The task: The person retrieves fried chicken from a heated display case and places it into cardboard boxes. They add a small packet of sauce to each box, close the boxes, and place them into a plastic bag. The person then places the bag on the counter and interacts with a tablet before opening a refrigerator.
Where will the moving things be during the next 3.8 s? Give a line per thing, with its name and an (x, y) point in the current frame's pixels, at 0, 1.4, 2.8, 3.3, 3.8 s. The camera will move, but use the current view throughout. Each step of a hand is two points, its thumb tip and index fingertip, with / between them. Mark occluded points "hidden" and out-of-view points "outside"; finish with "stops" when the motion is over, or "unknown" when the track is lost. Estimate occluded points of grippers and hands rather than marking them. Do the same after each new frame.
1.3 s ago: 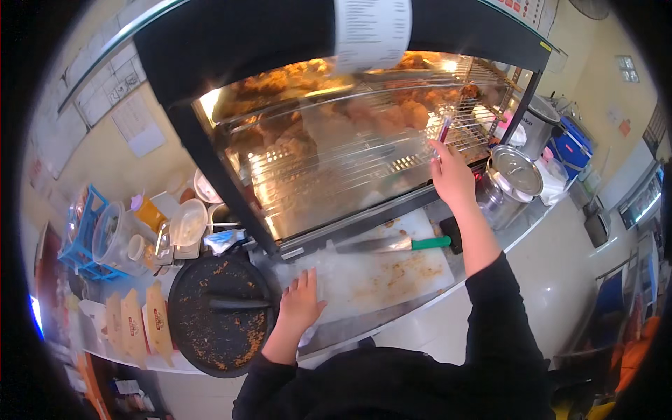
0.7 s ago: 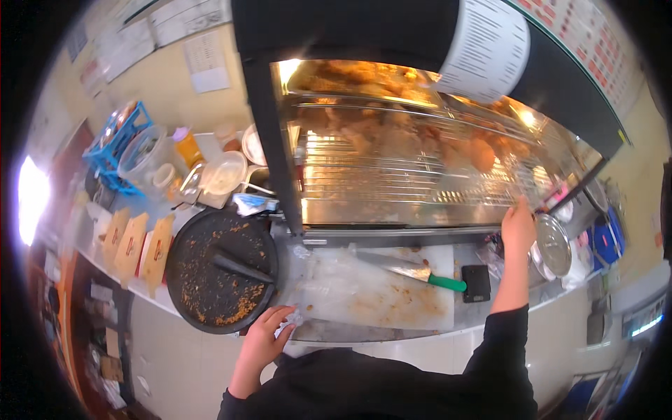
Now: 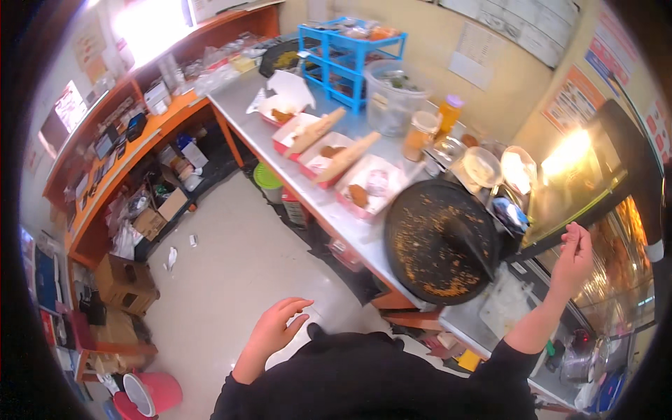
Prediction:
clear packets of green sauce: hidden hidden (297, 85) (304, 84) (271, 112)
left hand: (309, 318)/(312, 304) (234, 133)/(240, 129) (248, 115)/(257, 121) (265, 98)/(268, 105) (262, 111)/(272, 116)
right hand: (574, 226)/(568, 228) (452, 99)/(457, 97) (303, 66)/(310, 74) (304, 78)/(310, 83) (266, 116)/(275, 117)

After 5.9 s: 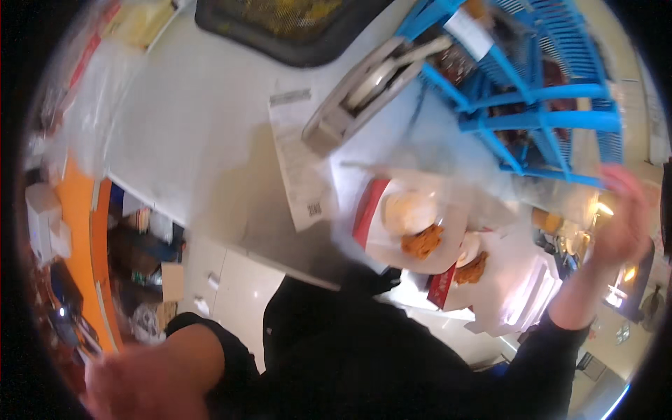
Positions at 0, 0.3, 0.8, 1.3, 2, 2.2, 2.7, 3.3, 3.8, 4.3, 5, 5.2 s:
red and cream cardboard chicken box: (412, 223) (412, 223) (412, 223) (412, 223) (412, 223) (412, 223) (412, 223) (412, 223) (412, 223) (412, 223) (395, 210) (383, 210)
bunch of orange sauce packets: hidden hidden hidden (445, 11) (447, 9) (470, 15) (516, 60) (494, 243) (517, 272) (534, 288) hidden hidden
right hand: (616, 174)/(614, 155) (504, 53)/(503, 28) (473, 6)/(489, 1) (450, 4)/outside (449, 10)/outside (473, 10)/(473, 5) (524, 57)/(517, 48) (490, 246)/(486, 215) (516, 270)/(523, 258) (540, 288)/(541, 286) (526, 314)/(529, 299) (452, 352)/(447, 343)

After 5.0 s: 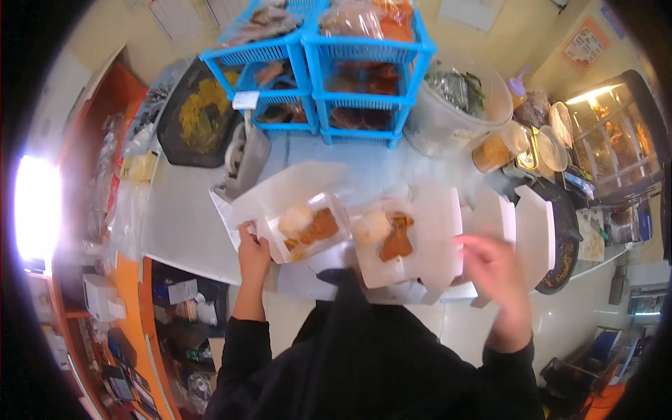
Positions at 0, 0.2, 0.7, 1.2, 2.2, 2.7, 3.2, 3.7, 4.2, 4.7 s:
red and cream cardboard chicken box: (300, 223) (292, 227) (294, 234) (300, 240) (317, 272) (320, 273) (308, 272) (305, 269) (302, 267) (308, 267)
left hand: (262, 240)/(250, 222) (276, 264)/(261, 253) (238, 277)/(236, 266) (273, 288)/(275, 284) (261, 244)/(266, 240) (262, 258)/(260, 258) (235, 298)/(242, 287) (257, 277)/(250, 257) (249, 271)/(248, 255) (255, 266)/(247, 243)
right hand: (464, 258)/(457, 238) (386, 328)/(360, 313) (604, 373)/(589, 393) (321, 299)/(295, 284) (341, 291)/(339, 281) (350, 283)/(349, 279) (361, 319)/(341, 301) (329, 280)/(345, 266) (328, 274)/(342, 266) (339, 266)/(342, 277)

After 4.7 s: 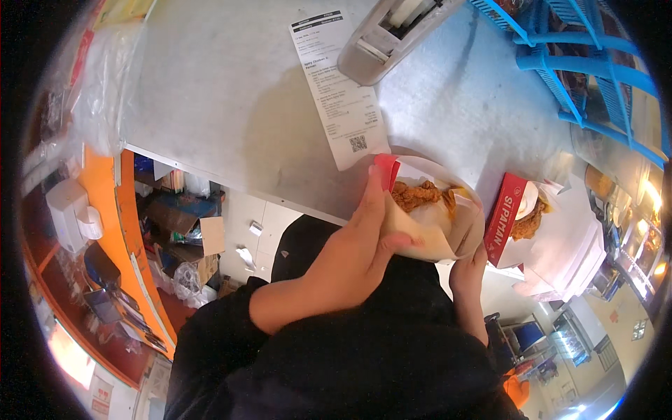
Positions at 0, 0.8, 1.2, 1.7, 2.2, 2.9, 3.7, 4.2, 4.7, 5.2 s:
red and cream cardboard chicken box: (430, 210) (431, 211) (432, 214) (425, 211) (419, 213) (418, 211) (339, 158) (314, 206) (323, 234) (237, 133)
red and cream cardboard chicken box: (523, 220) (523, 220) (523, 220) (523, 220) (523, 220) (523, 220) (523, 220) (523, 220) (523, 220) (505, 206)
left hand: (401, 230)/(377, 171) (422, 210)/(430, 170) (432, 221)/(440, 177) (410, 244)/(442, 180) (413, 244)/(441, 195) (412, 241)/(444, 189) (322, 187)/(351, 79) (286, 226)/(320, 132) (278, 239)/(313, 155) (254, 159)/(228, 67)
right hand: (477, 231)/(459, 232) (468, 210)/(477, 190) (465, 208)/(465, 195) (472, 196)/(465, 191) (469, 198)/(464, 196) (473, 199)/(462, 195) (365, 55)/(363, 61) (360, 131)/(368, 108) (375, 185)/(396, 140) (546, 269)/(555, 266)

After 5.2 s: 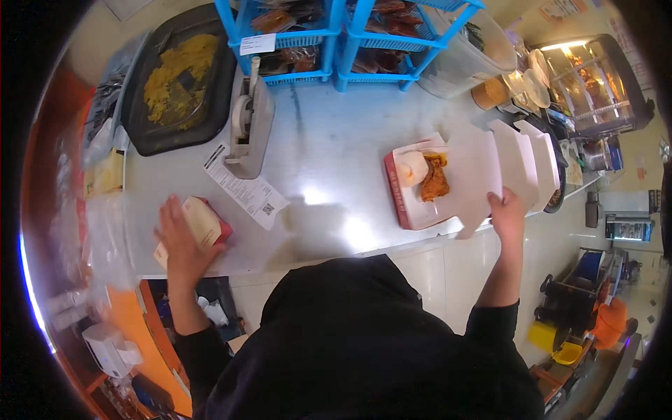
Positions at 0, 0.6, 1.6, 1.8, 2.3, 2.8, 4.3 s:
red and cream cardboard chicken box: (427, 185) (370, 211) (363, 219) (362, 216) (360, 217) (360, 208) (316, 199)
left hand: (218, 248)/(181, 201) (343, 266)/(349, 254) (325, 272)/(329, 251) (327, 232)/(314, 217) (327, 226)/(318, 217) (331, 208)/(316, 195) (307, 237)/(283, 188)
right hand: (489, 195)/(499, 187) (439, 214)/(440, 214) (431, 241)/(425, 220) (412, 209)/(421, 187) (400, 205)/(407, 193) (398, 193)/(400, 181) (235, 179)/(237, 183)

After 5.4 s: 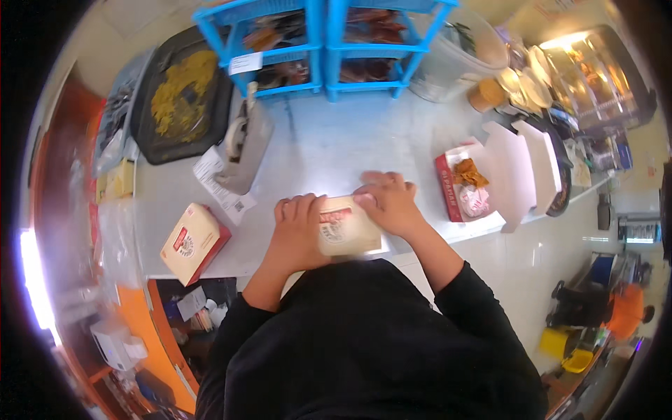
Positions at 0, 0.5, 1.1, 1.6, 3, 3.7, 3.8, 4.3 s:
red and cream cardboard chicken box: (338, 226) (324, 165) stops
red and cream cardboard chicken box: (472, 184) (461, 187) (410, 222) (405, 219) (408, 211) (325, 242) (310, 248) (304, 234)
left hand: (338, 246)/(325, 199) (432, 247)/(442, 193) (391, 247)/(386, 232) (392, 274)/(389, 250) (410, 209)/(397, 181) (322, 266)/(305, 216) (305, 274)/(287, 222) (285, 264)/(272, 211)
right hand: (363, 203)/(370, 182) (486, 219)/(485, 226) (456, 227)/(450, 224) (446, 203)/(444, 208) (423, 191)/(423, 179) (307, 205)/(305, 202) (261, 187)/(263, 190) (223, 198)/(226, 208)

